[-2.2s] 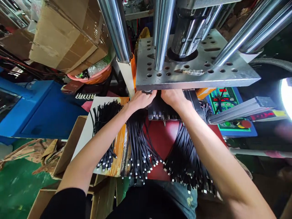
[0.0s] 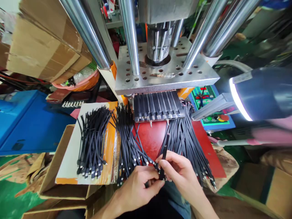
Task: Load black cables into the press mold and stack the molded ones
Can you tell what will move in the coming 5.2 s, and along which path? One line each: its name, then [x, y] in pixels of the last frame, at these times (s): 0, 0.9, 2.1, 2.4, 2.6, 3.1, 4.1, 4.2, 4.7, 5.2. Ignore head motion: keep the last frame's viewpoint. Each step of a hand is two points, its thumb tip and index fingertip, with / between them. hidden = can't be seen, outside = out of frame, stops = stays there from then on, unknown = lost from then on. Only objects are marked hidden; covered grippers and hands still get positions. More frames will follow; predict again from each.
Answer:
flat black cable: [163, 157] [149, 152] [152, 106] [150, 102] [150, 100] [151, 109] [150, 104] stops
flat black cable: [165, 158] [151, 152] [155, 105] [155, 102] [154, 101] [156, 109] [155, 104] stops
flat black cable: hidden hidden hidden hidden hidden hidden [124, 144] [135, 151] [152, 146] [150, 144]
flat black cable: hidden hidden hidden hidden hidden hidden [179, 150] [172, 168] [158, 149] [180, 154]
flat black cable: hidden hidden hidden hidden hidden hidden [181, 151] [174, 169] [161, 149] [184, 156]
left hand: [163, 179]/[160, 186] [152, 127]/[152, 136] [153, 126]/[155, 115] [159, 131]/[155, 113] [156, 116]/[152, 102] [149, 95]/[150, 94] [133, 147]/[124, 155] [142, 159]/[133, 166] [162, 176]/[155, 188] [148, 165]/[144, 177]
right hand: [159, 161]/[158, 171] [150, 183]/[155, 194] [149, 103]/[153, 104] [162, 111]/[154, 109] [159, 105]/[153, 99] [153, 90]/[145, 86] [184, 177]/[186, 185] [172, 190]/[175, 198] [157, 194]/[162, 200] [172, 160]/[173, 176]

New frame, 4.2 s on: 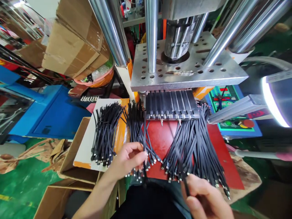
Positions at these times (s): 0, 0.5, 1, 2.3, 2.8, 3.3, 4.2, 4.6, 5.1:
flat black cable: [145, 146] [162, 144] [160, 141] hidden hidden hidden hidden hidden hidden
flat black cable: [181, 167] [167, 148] [190, 154] [165, 142] [167, 121] [176, 104] [175, 102] [175, 101] [173, 106]
flat black cable: [183, 168] [170, 148] [195, 157] [169, 143] [170, 122] [180, 104] [180, 102] [179, 101] [177, 106]
left hand: [152, 154]/[142, 160] [171, 173]/[163, 183] [156, 161]/[152, 172] [182, 116]/[176, 123] [179, 101]/[173, 107] [169, 105]/[170, 97] [179, 127]/[179, 113] [177, 107]/[174, 97] [169, 96]/[168, 99]
right hand: [181, 188]/[182, 196] [164, 190]/[168, 197] [182, 159]/[182, 175] [160, 167]/[166, 180] [160, 150]/[163, 159] [174, 96]/[183, 106] [184, 103]/[177, 101] [179, 97]/[173, 93] unknown

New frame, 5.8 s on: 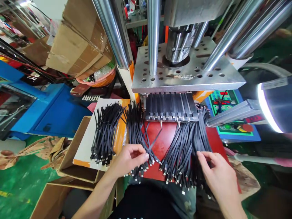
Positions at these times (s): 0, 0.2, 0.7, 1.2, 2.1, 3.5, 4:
flat black cable: [151, 147] [169, 162] [185, 158] [182, 163] [176, 143] [189, 105] [187, 105]
flat black cable: [199, 140] [200, 153] [190, 158] [187, 165] [179, 144] [194, 105] [192, 106]
left hand: [150, 156]/[143, 161] [172, 168]/[165, 175] [177, 179]/[174, 187] [196, 158]/[194, 161] [186, 118]/[181, 126] [189, 127]/[190, 116] [191, 114]/[186, 101]
right hand: [199, 152]/[199, 157] [198, 165]/[197, 172] [178, 169]/[179, 179] [179, 167]/[177, 180] [170, 168]/[175, 181] [190, 98]/[189, 100] [194, 105]/[185, 97]

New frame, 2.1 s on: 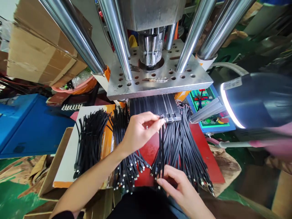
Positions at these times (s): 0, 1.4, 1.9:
flat black cable: [160, 148] [171, 106] [169, 105]
flat black cable: [163, 148] [176, 106] [174, 107]
left hand: [166, 122]/[163, 131] [173, 128]/[173, 116] [173, 115]/[168, 102]
right hand: [157, 174]/[164, 187] [171, 99]/[171, 101] [176, 105]/[168, 98]

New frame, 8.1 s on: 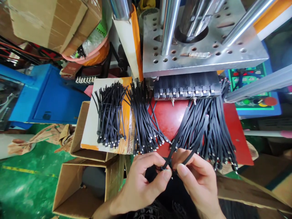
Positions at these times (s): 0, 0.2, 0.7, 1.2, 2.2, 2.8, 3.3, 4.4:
black cable with molded plug: [173, 148] [174, 147] [174, 148] [170, 150] [169, 152] [169, 152] [162, 151] hidden
black cable with molded plug: [188, 158] [188, 158] [190, 163] [186, 158] [182, 155] [179, 155] [173, 158] hidden
left hand: [169, 170]/[166, 175] [170, 172]/[167, 175] [168, 174]/[164, 173] [168, 171]/[162, 176] [168, 165]/[178, 175] [168, 168]/[177, 172] [153, 168]/[153, 175] [106, 153]/[103, 140]
right hand: [177, 162]/[177, 177] [177, 163]/[177, 176] [180, 167]/[178, 177] [177, 164]/[179, 178] [174, 158]/[180, 172] [178, 158]/[165, 152] [164, 154]/[156, 145] [158, 126]/[158, 121]

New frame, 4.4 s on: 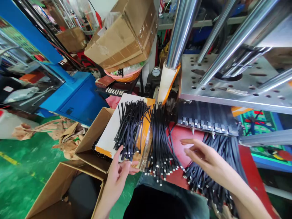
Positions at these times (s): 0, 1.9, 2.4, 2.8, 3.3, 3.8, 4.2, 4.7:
bunch of molded black cables: [205, 117] [204, 186] [200, 201] [137, 154] [132, 130] stops
left hand: [129, 159]/[121, 146] outside outside [134, 182]/[141, 169] [121, 167]/[121, 155] [177, 169]/[172, 162] [179, 158]/[174, 168] [196, 178]/[186, 189]

